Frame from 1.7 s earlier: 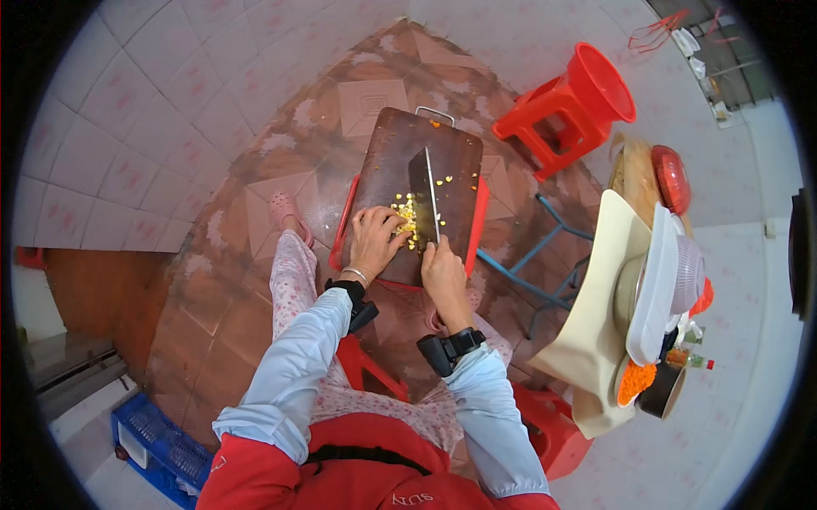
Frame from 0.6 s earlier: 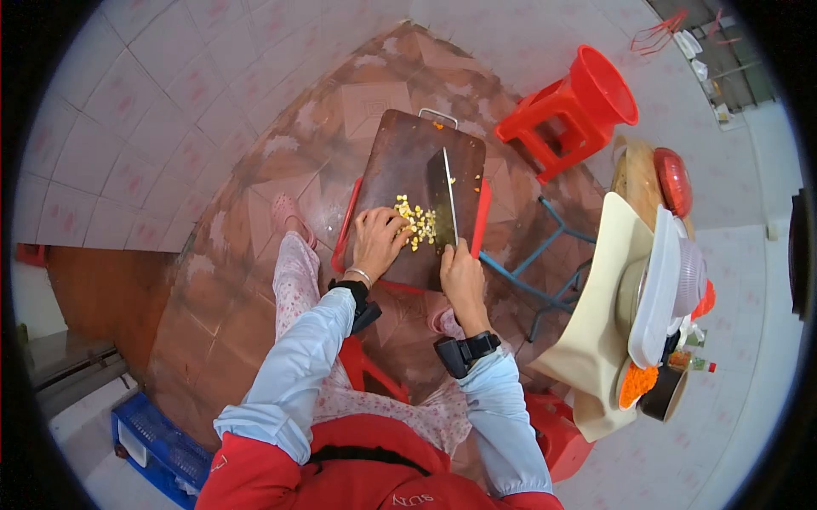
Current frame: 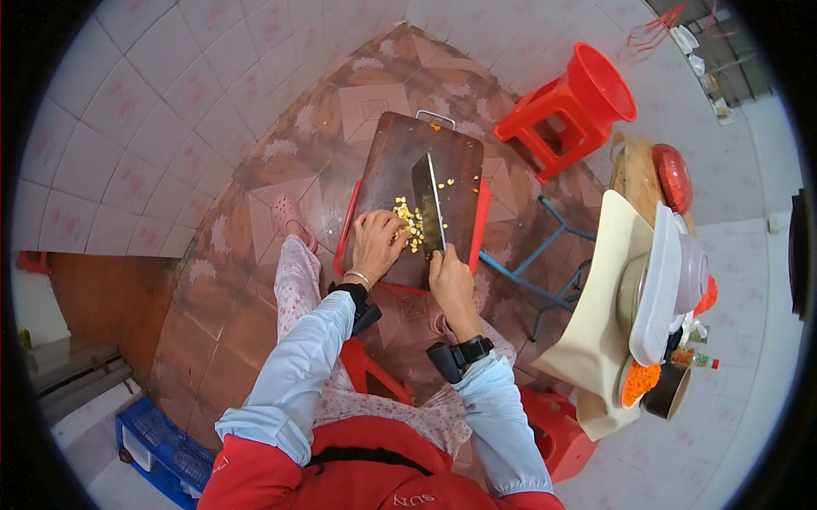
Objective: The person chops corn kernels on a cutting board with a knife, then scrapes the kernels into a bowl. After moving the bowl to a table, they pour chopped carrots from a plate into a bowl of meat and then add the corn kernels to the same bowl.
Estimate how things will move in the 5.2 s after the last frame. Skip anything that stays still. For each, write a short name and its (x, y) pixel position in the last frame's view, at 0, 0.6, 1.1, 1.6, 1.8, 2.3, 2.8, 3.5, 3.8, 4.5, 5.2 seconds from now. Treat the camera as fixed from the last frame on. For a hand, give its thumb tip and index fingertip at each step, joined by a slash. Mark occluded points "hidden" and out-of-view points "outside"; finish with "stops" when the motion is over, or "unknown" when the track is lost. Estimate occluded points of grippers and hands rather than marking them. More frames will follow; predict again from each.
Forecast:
steel cleaver: (429, 205) (424, 206) (430, 203) (426, 210) (428, 209) (442, 214) (439, 216) (426, 322) (417, 336) (406, 330) (399, 323)
dark wooden cutting board: (416, 199) (416, 199) (416, 199) (416, 199) (416, 199) (422, 201) (417, 203) (400, 313) (401, 306) stops
yellow corn kernels: (411, 224) (407, 222) (409, 220) (406, 220) (406, 225) (402, 225) (402, 225) (402, 225) (391, 334) (401, 343) (397, 344)
red plastic stool: (480, 224) (480, 224) (480, 224) (480, 224) (480, 224) (480, 224) (482, 213) (468, 311) (467, 327) stops
left hand: (409, 233)/(404, 226) (408, 235)/(403, 228) (408, 233)/(403, 226) (407, 235)/(402, 227) (399, 226)/(399, 220) (359, 197)/(359, 191) (370, 188)/(366, 191) (352, 309)/(338, 291) (384, 336)/(381, 317) (393, 347)/(390, 339) (391, 349)/(388, 342)
right hand: (436, 252)/(441, 255) (431, 252)/(437, 254) (435, 249)/(440, 252) (430, 255)/(437, 259) (431, 256)/(439, 259) (461, 249)/(472, 247) (458, 249)/(466, 249) (447, 357)/(461, 351) (424, 375)/(438, 372) (416, 375)/(423, 373) (411, 367)/(418, 366)

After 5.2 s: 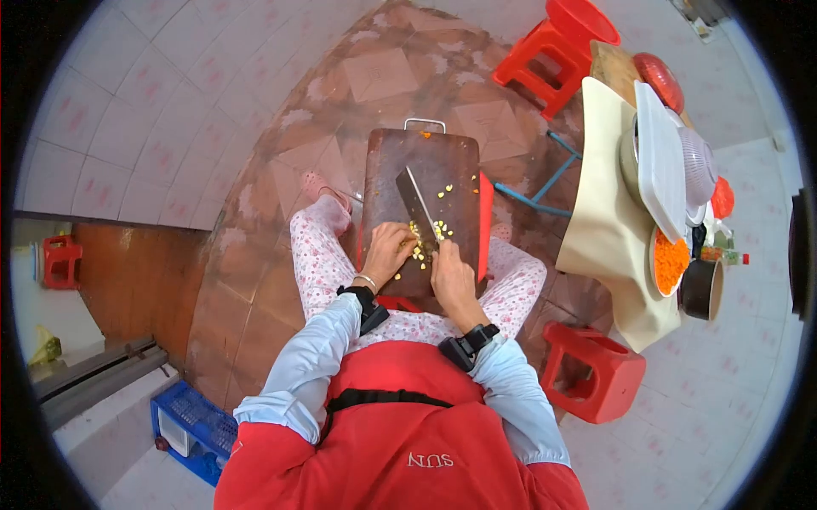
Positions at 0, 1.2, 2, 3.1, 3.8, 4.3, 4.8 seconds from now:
steel cleaver: (417, 210) (420, 203) (420, 198) (404, 207) (401, 207) (405, 203) (408, 203)
left hand: (414, 245)/(411, 238) (413, 239)/(412, 233) (378, 201)/(384, 198) (403, 240)/(398, 234) (402, 240)/(396, 235) (401, 240)/(396, 236) (399, 233)/(398, 226)
right hand: (434, 254)/(441, 253) (432, 243)/(440, 239) (432, 239)/(442, 235) (421, 249)/(430, 248) (419, 247)/(428, 245) (425, 246)/(433, 241) (427, 244)/(435, 242)

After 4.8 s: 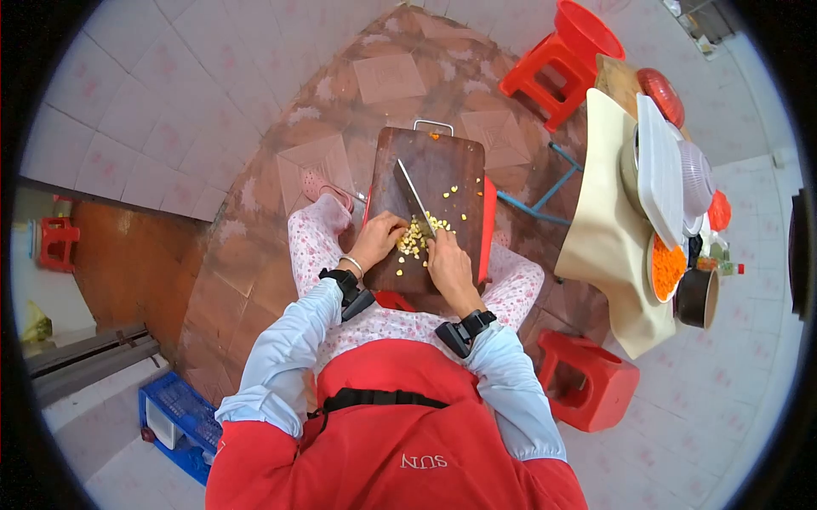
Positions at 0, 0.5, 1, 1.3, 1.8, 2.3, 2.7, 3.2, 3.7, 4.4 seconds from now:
left hand: (403, 230)/(402, 224) (411, 239)/(407, 228) (410, 234)/(405, 229) (410, 233)/(405, 229) (406, 231)/(402, 226) (373, 212)/(370, 207) (406, 232)/(406, 223) (407, 233)/(404, 228) stops

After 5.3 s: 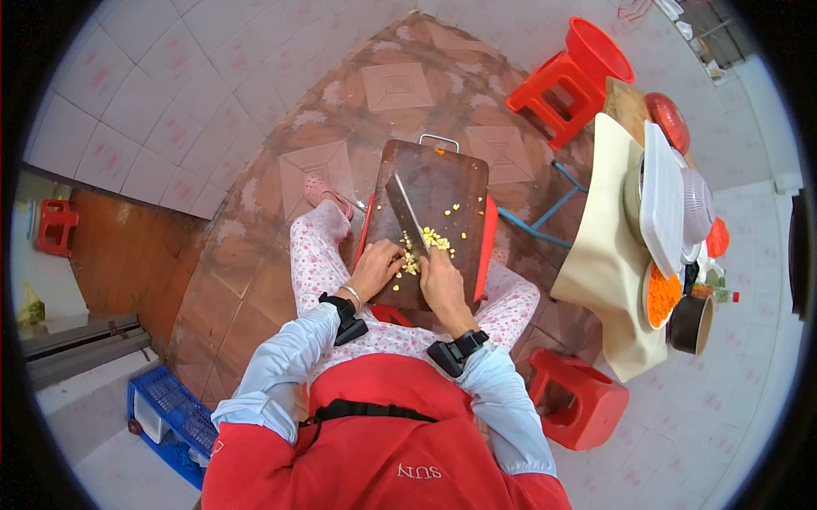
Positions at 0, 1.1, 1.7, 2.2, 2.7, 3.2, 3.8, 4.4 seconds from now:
left hand: (404, 263)/(401, 255) (407, 251)/(403, 248) (393, 251)/(391, 246) (407, 258)/(402, 254) (415, 264)/(411, 258) (412, 263)/(408, 260) (409, 263)/(407, 258) (405, 267)/(401, 263)

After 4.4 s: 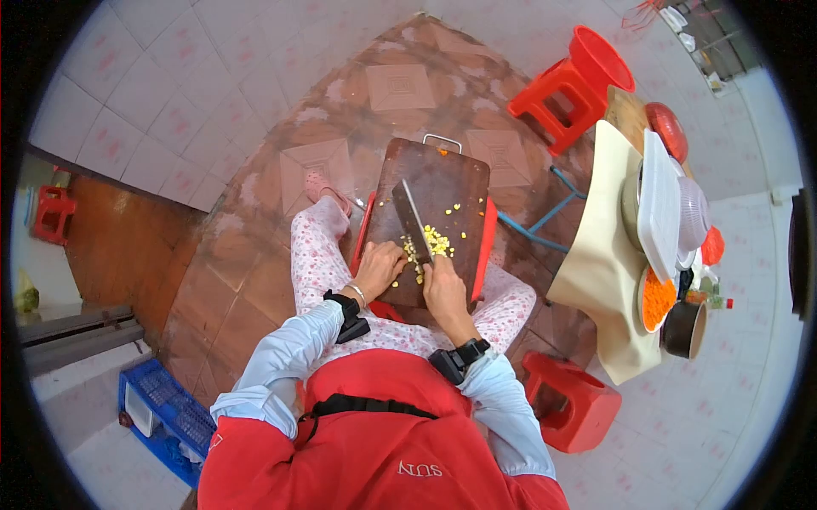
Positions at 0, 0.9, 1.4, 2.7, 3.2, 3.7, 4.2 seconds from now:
steel cleaver: (412, 222) (422, 219) (421, 218) (441, 217) (432, 219) (420, 221) (433, 220)
left hand: (404, 264)/(401, 260) (401, 277)/(398, 270) (411, 259)/(408, 252) (424, 270)/(424, 265) (417, 266)/(411, 260) stops
right hand: (426, 266)/(434, 266) (436, 260)/(443, 259) (433, 263)/(441, 261) (451, 259)/(458, 259) (442, 263)/(449, 263) (433, 263)/(440, 261) (443, 266)/(450, 266)

